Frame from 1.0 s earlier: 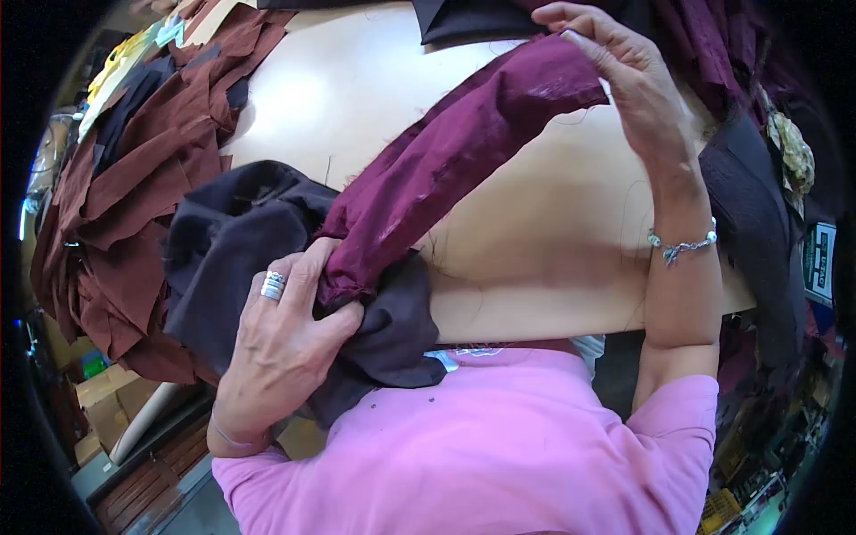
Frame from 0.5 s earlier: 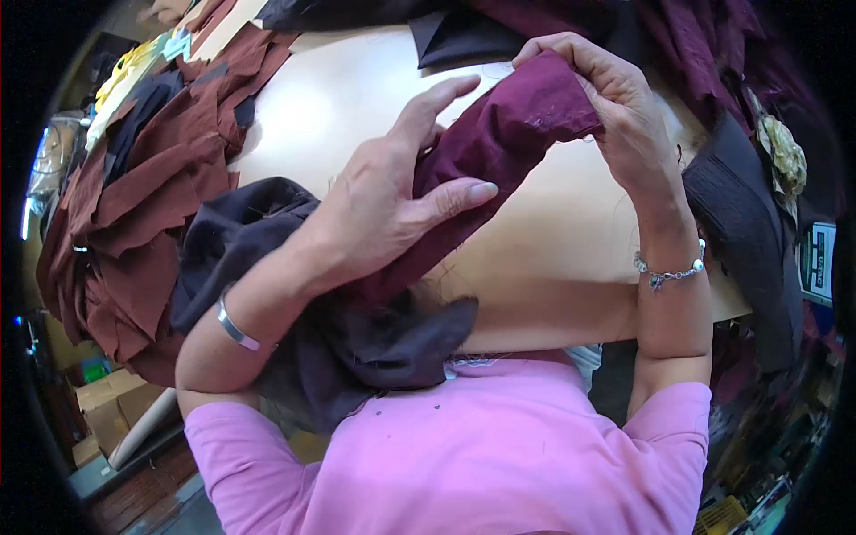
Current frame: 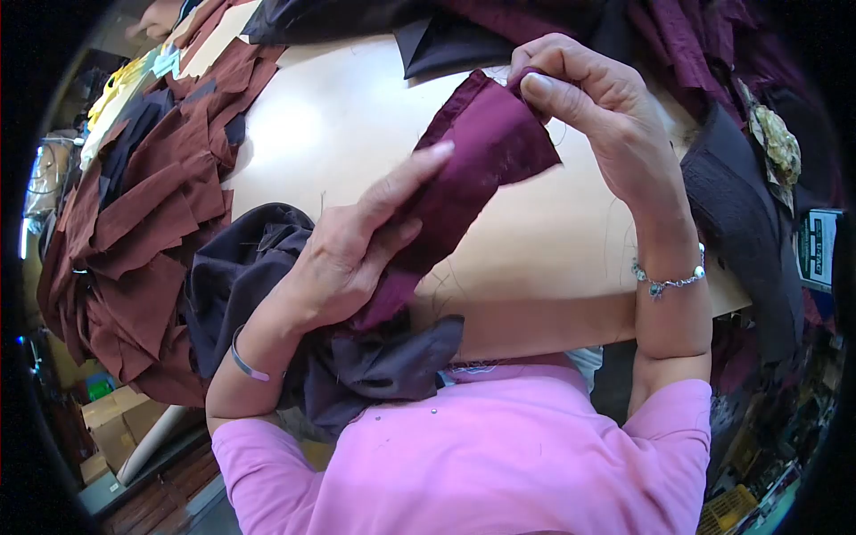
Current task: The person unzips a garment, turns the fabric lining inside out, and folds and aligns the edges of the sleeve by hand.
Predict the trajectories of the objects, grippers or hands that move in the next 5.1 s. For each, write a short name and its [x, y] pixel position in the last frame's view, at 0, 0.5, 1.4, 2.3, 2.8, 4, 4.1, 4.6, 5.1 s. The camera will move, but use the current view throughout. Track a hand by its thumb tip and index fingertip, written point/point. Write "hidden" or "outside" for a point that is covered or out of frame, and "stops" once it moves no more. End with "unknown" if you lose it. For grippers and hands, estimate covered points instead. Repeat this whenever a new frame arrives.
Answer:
dark garment sleeve with maroon lining: [435, 214] [456, 214] [458, 217] [456, 209] [460, 211] [464, 213] [462, 213] [459, 214] [466, 210]
left hand: [411, 225]/[447, 152] [413, 254]/[435, 180] [416, 262]/[436, 192] [416, 256]/[427, 186] [418, 259]/[429, 189] [419, 259]/[431, 190] [422, 258]/[433, 189] [427, 252]/[439, 185] [456, 233]/[496, 144]
right hand: [532, 78]/[522, 95] [566, 98]/[523, 92] [537, 143]/[532, 146] [542, 150]/[496, 113] [564, 161]/[497, 114] [540, 133]/[503, 95] [536, 142]/[501, 99] [526, 147]/[497, 113] [529, 157]/[486, 106]

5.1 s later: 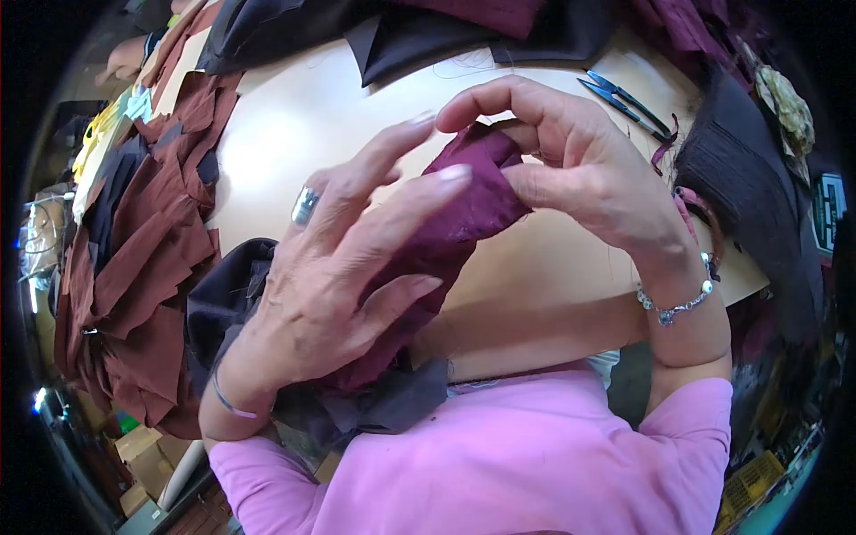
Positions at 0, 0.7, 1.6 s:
dark garment sleeve with maroon lining: [428, 258] [423, 277] [409, 278]
left hand: [426, 279]/[452, 173] [426, 234]/[428, 220] [418, 232]/[422, 219]
right hand: [496, 183]/[438, 120] [489, 180]/[441, 127] [473, 184]/[456, 149]

